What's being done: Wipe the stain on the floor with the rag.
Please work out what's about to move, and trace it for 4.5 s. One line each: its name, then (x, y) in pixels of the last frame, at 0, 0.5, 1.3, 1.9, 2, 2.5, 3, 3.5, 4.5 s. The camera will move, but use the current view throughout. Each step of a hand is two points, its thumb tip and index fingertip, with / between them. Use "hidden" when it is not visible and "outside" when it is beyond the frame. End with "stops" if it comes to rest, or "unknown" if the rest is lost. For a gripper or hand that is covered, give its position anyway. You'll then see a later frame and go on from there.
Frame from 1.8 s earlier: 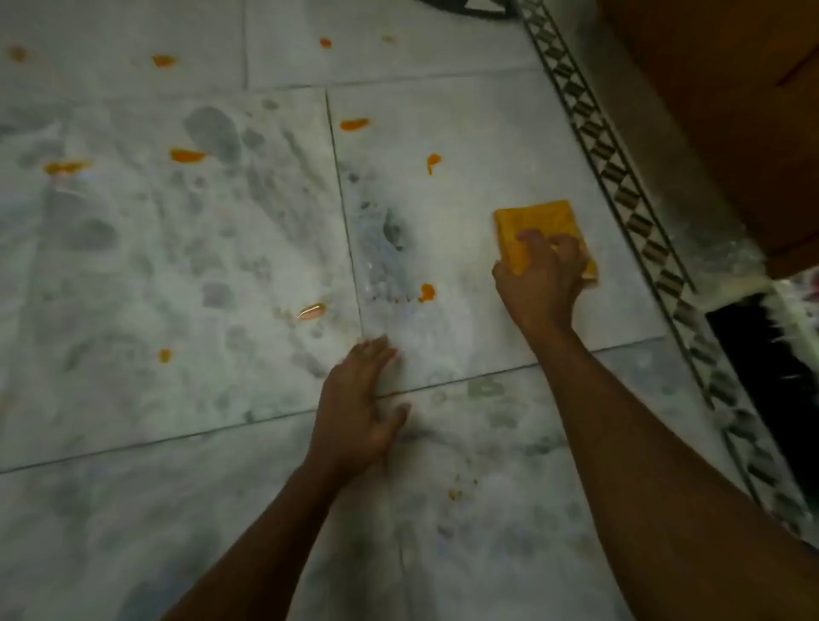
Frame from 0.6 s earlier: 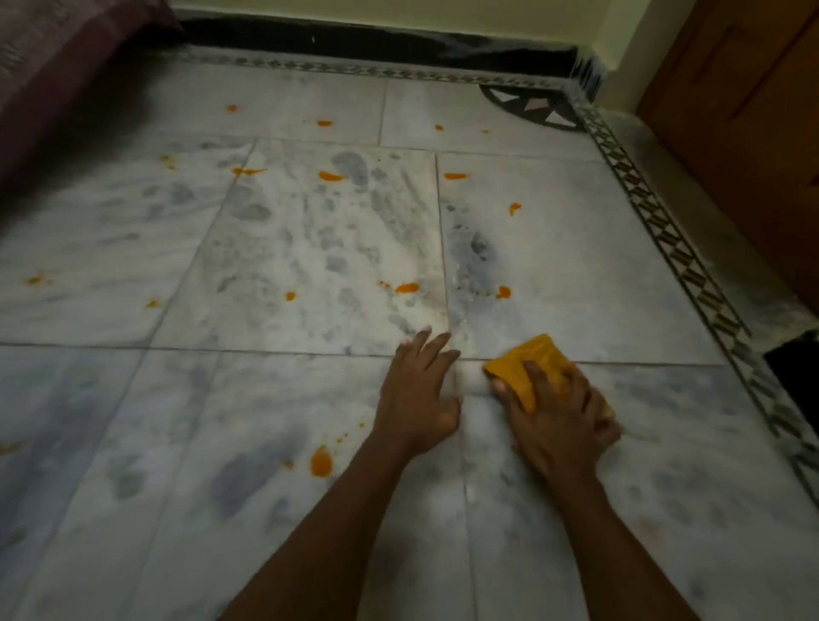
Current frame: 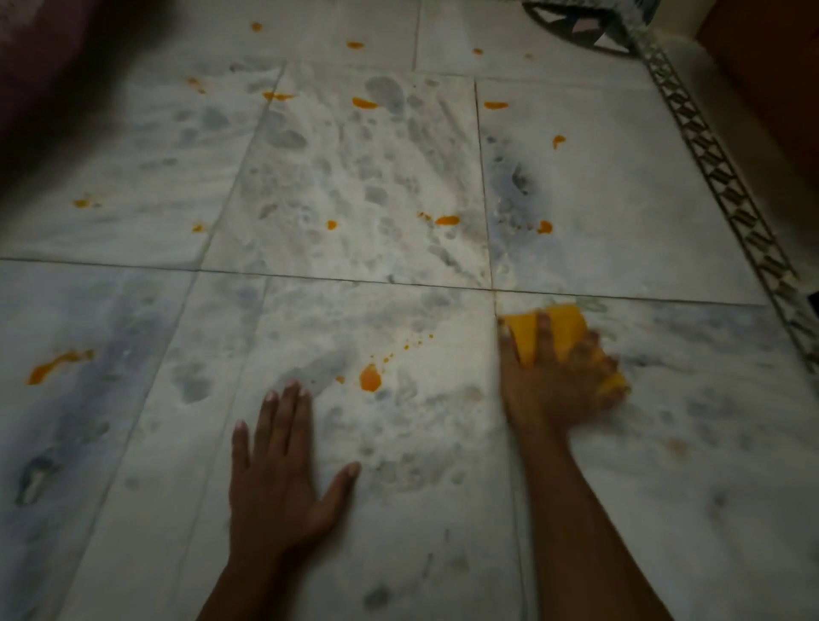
yellow rag: (558, 348) (439, 313) (435, 340) (245, 392) (264, 435) (177, 367) (128, 311) (72, 297) (58, 291)
left hand: (348, 468)/(300, 399) (345, 461)/(287, 400) (208, 462)/(175, 416) (7, 519)/outside (3, 517)/outside outside outside outside outside
right hand: (504, 336)/(541, 318) (401, 324)/(429, 291) (373, 333)/(418, 306) (210, 434)/(222, 380) (237, 489)/(235, 428) (143, 404)/(163, 351) (88, 345)/(106, 292) (27, 338)/(41, 289) outside/(33, 285)

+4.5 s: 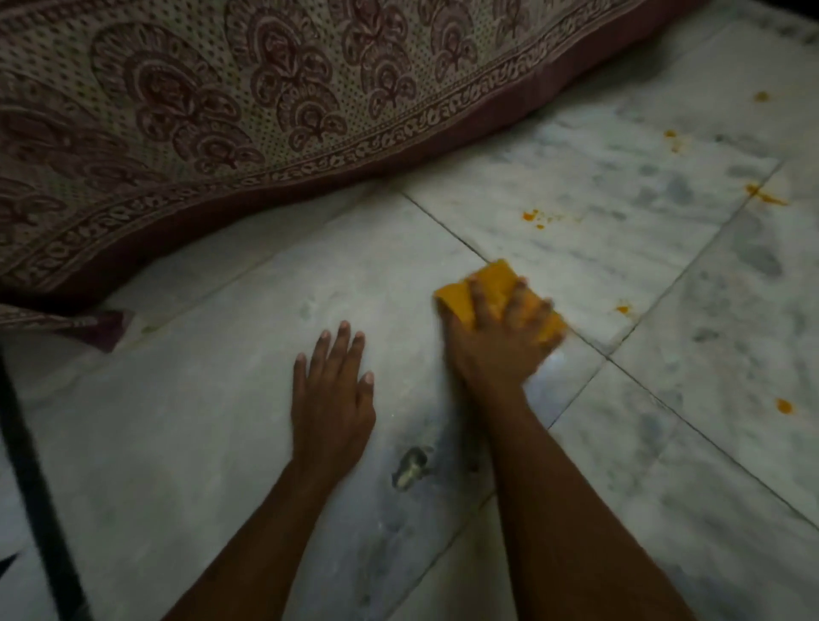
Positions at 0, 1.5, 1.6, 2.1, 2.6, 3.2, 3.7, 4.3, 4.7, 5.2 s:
yellow rag: (499, 307) (484, 196) (463, 229) (497, 248) (554, 297) (726, 332) (698, 327) (667, 285) (730, 312) (681, 291)
left hand: (368, 377)/(359, 336) (400, 288)/(394, 251) (403, 285)/(395, 250) (403, 287)/(395, 252) (428, 310)/(434, 279) (532, 323)/(525, 284) (531, 320)/(528, 281) (530, 326)/(524, 286) (562, 302)/(557, 268) (548, 275)/(526, 236)
right hand: (448, 311)/(479, 284) (466, 211)/(475, 186) (449, 253)/(446, 218) (483, 273)/(482, 236) (532, 326)/(540, 283) (691, 350)/(708, 313) (666, 346)/(688, 307) (617, 293)/(642, 268) (674, 313)/(706, 289) (634, 298)/(662, 269)

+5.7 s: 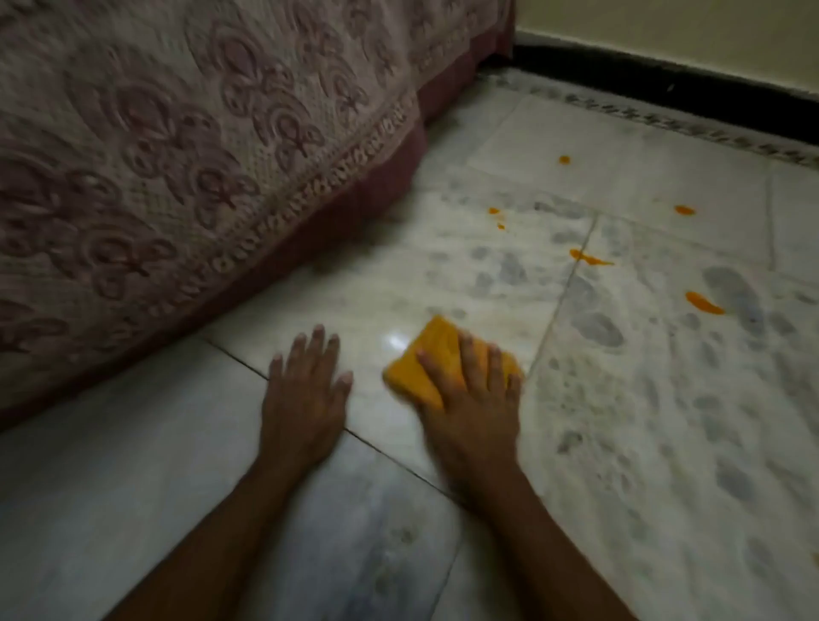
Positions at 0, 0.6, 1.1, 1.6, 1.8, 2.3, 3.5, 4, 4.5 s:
yellow rag: (450, 366) (451, 373) (443, 288) (433, 284) (455, 293) (490, 267) (475, 184) (477, 199) (529, 219)
left hand: (346, 374)/(331, 338) (339, 376)/(328, 335) (342, 372)/(329, 329) (361, 308)/(356, 274) (381, 287)/(378, 259) (381, 285)/(374, 253) (382, 282)/(375, 255) (383, 285)/(375, 252) (446, 244)/(450, 222)
right hand: (420, 397)/(427, 357) (434, 412)/(436, 361) (390, 280)/(422, 257) (409, 308)/(418, 271) (433, 315)/(452, 270) (459, 286)/(476, 252) (436, 187)/(457, 174) (442, 200)/(461, 188) (492, 223)/(510, 204)

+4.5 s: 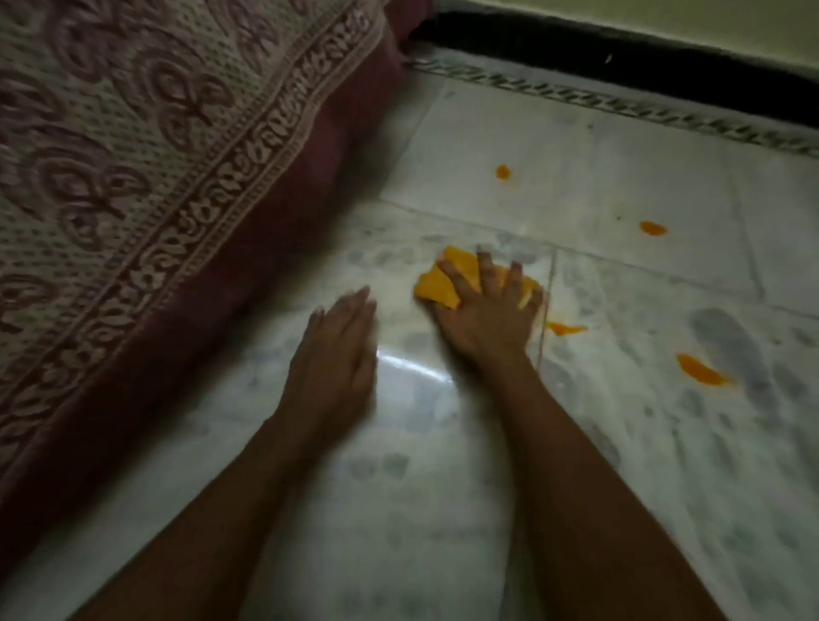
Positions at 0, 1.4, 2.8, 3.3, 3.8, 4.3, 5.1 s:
yellow rag: (475, 283) (574, 296) (443, 214) (411, 211) (453, 224) (443, 198) (517, 152)
left hand: (367, 349)/(368, 307) (380, 316)/(376, 279) (366, 253)/(347, 222) (366, 252)/(347, 224) (372, 251)/(357, 225) (395, 229)/(371, 199) (409, 246)/(410, 207)
right hand: (427, 297)/(446, 261) (521, 294)/(560, 267) (401, 231)/(416, 197) (387, 234)/(390, 191) (428, 250)/(430, 205) (418, 219)/(421, 181) (483, 153)/(504, 140)

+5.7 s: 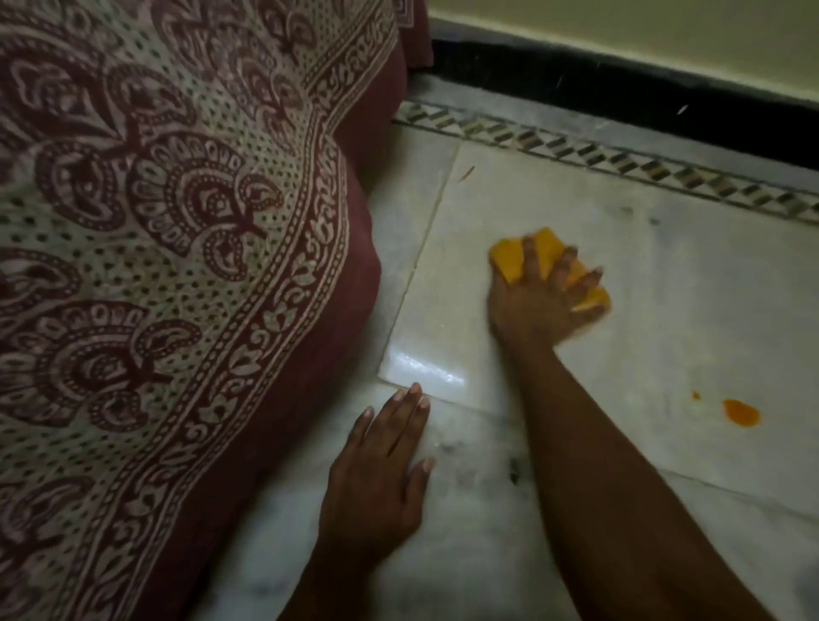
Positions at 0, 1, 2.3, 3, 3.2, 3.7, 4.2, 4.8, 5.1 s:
yellow rag: (548, 271) (595, 314) (626, 331) (747, 380) (706, 291) (723, 314) (772, 382) (763, 510) outside
left hand: (425, 459)/(423, 401) (424, 462)/(419, 402) (565, 426)/(558, 375) (568, 425)/(565, 370) (565, 425)/(563, 373) (568, 425)/(562, 373) (571, 431)/(562, 377) (614, 512)/(588, 433) (622, 595)/(597, 503)
right hand: (497, 267)/(529, 244) (555, 317)/(580, 287) (597, 347)/(604, 308) (708, 396)/(727, 355) (666, 289)/(678, 267) (686, 317)/(702, 291) (717, 375)/(744, 348) (713, 524)/(724, 471) (801, 579)/outside

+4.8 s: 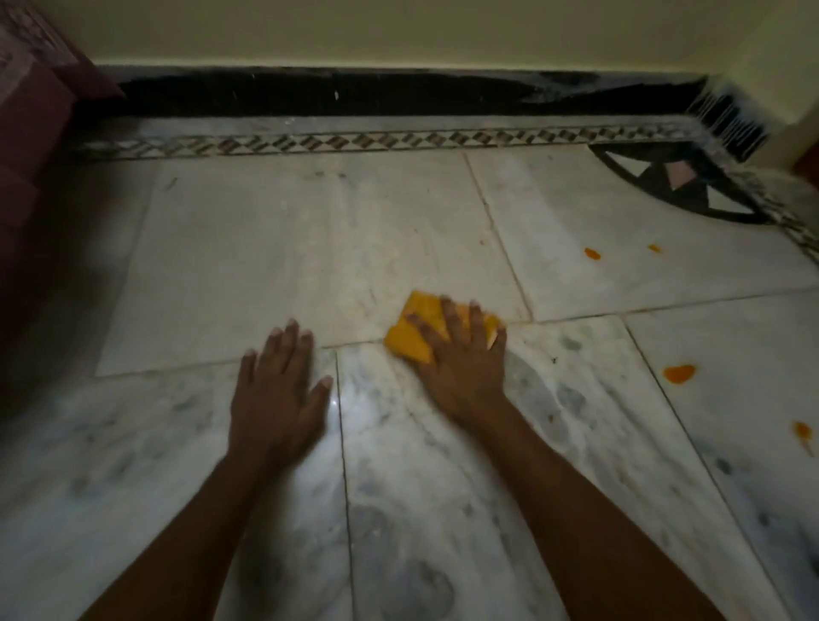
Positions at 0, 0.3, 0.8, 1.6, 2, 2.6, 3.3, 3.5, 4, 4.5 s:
yellow rag: (442, 329) (516, 346) (540, 386) (474, 514) (520, 449) outside (676, 589) outside outside outside
left hand: (325, 377)/(304, 333) (346, 436)/(321, 381) (392, 568)/(355, 490) (390, 565)/(357, 489) (389, 571)/(360, 490) (406, 609)/(370, 527) outside outside outside outside
right hand: (411, 355)/(416, 318) (479, 363)/(494, 325) (504, 411)/(513, 362) (438, 554)/(443, 485) (478, 479)/(490, 426) outside/(548, 610) (621, 613)/(638, 545) outside outside outside

